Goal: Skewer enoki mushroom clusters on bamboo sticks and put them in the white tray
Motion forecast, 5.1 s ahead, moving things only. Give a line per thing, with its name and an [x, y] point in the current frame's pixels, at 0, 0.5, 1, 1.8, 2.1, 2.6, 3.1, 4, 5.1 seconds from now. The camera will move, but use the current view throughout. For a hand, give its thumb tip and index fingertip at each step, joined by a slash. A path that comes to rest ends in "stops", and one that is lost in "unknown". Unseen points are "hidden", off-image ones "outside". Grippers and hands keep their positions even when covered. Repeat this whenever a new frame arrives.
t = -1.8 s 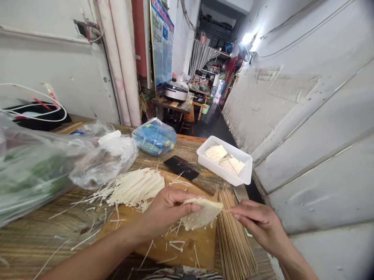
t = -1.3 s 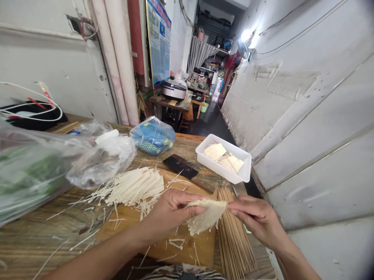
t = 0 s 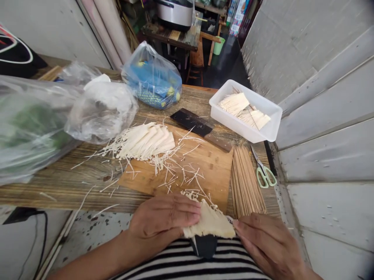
enoki mushroom cluster: [207, 221] [208, 225] [211, 227] [210, 228] [211, 230] [212, 229] [208, 227] [208, 190] [266, 93]
bamboo skewer: [233, 226] hidden hidden hidden hidden hidden hidden [234, 185] [283, 104]
left hand: [193, 226]/[214, 222] [189, 234]/[209, 228] [189, 238]/[208, 232] [186, 245]/[206, 235] [187, 247]/[205, 234] [190, 245]/[205, 237] [192, 237]/[208, 228] [218, 184]/[219, 177] unknown
right hand: [245, 230]/[233, 226] [249, 238]/[235, 235] [255, 235]/[237, 232] [255, 239]/[238, 230] [256, 239]/[239, 233] [252, 230]/[239, 233] [244, 229]/[233, 225] [239, 190]/[234, 196] [289, 104]/[281, 105]

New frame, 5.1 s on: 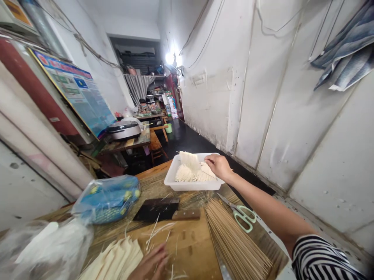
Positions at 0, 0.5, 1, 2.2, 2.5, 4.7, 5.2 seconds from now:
enoki mushroom cluster: [189, 162] [185, 168] stops
right hand: [206, 160]/[203, 162] [196, 165]/[198, 163] [216, 195]/[218, 195] [240, 221]/[244, 228] [241, 223]/[245, 228] unknown

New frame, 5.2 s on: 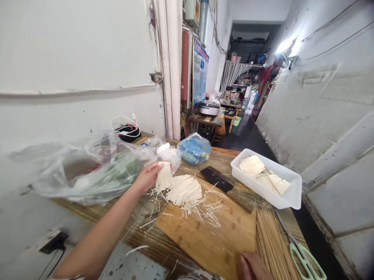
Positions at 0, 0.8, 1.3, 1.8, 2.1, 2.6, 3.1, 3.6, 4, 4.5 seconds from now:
enoki mushroom cluster: [164, 177] [216, 189] [220, 198] [226, 209] [220, 214] [214, 212] [216, 214] [217, 215] [218, 217] [222, 219]
bamboo skewer: hidden [213, 173] [219, 179] [221, 184] [222, 190] [248, 212] [247, 216] [248, 218] stops
left hand: [167, 165]/[171, 164] [216, 191]/[217, 182] [222, 203]/[222, 188] [221, 205]/[215, 183] [227, 210]/[228, 211] [220, 200]/[220, 197] [222, 203]/[222, 202] [223, 205]/[224, 203] [226, 208]/[225, 207] [231, 212]/[231, 212]

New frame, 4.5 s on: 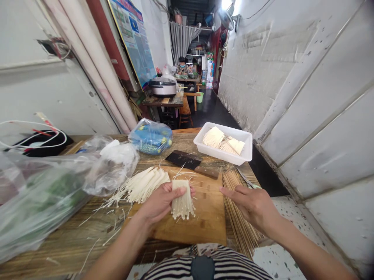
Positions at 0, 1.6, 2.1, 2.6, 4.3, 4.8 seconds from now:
enoki mushroom cluster: [182, 199] [192, 207] [195, 207] [191, 206] hidden hidden
bamboo skewer: [209, 187] [214, 198] [211, 195] [207, 191] hidden hidden
left hand: [188, 189]/[192, 188] [193, 205]/[197, 200] [197, 202]/[205, 195] [195, 203]/[201, 191] [147, 173]/[150, 171] [143, 173]/[146, 170]
right hand: [237, 196]/[221, 189] [236, 202]/[217, 196] [229, 202]/[210, 196] [222, 198]/[205, 195] unknown

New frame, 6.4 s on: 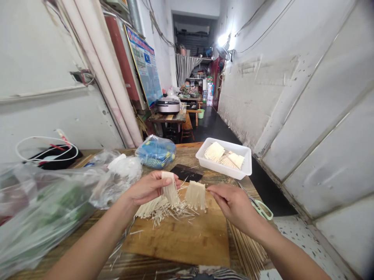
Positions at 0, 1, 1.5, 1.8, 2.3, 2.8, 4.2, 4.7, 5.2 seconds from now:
small enoki mushroom cluster: [170, 189] [177, 186] [181, 186] [183, 186] [182, 186] [185, 186] [186, 188] stops
left hand: [172, 180]/[176, 179] [183, 181]/[186, 183] [187, 181]/[190, 182] [189, 183]/[192, 178] [184, 178]/[192, 176] [187, 179]/[196, 177] [193, 182]/[198, 180] [195, 182]/[202, 181] [196, 182]/[202, 182]
right hand: [213, 193]/[204, 193] [219, 191]/[213, 197] [218, 190]/[213, 197] [216, 188]/[211, 194] [216, 187]/[210, 191] [214, 185]/[208, 190] stops

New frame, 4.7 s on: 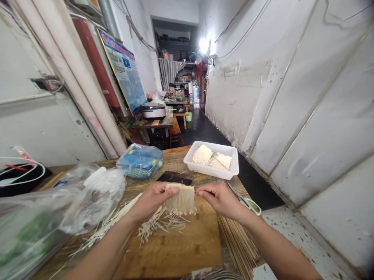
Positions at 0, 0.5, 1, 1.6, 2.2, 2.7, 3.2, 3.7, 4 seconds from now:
enoki mushroom cluster: [185, 199] [185, 200] [184, 201] [187, 205] [188, 207] [195, 165] [202, 151] [203, 154] [203, 153]
bamboo skewer: [196, 191] [196, 192] [198, 193] [198, 196] [198, 194] [211, 160] [212, 148] [212, 153] hidden
small enoki mushroom cluster: [171, 197] [172, 199] [170, 200] [176, 203] [177, 205] [186, 161] [195, 147] [197, 152] [198, 151]
left hand: [180, 190]/[188, 188] [181, 190]/[188, 189] [180, 193]/[182, 184] [183, 198]/[189, 196] [183, 199]/[187, 198] [156, 180]/[151, 159] [142, 211]/[142, 201] unknown
right hand: [199, 192]/[195, 199] [199, 193]/[195, 198] [205, 193]/[202, 198] [206, 198]/[202, 203] [204, 198]/[200, 201] [215, 161]/[212, 164] [211, 148]/[212, 150] [211, 154]/[213, 154] [204, 159]/[207, 159]

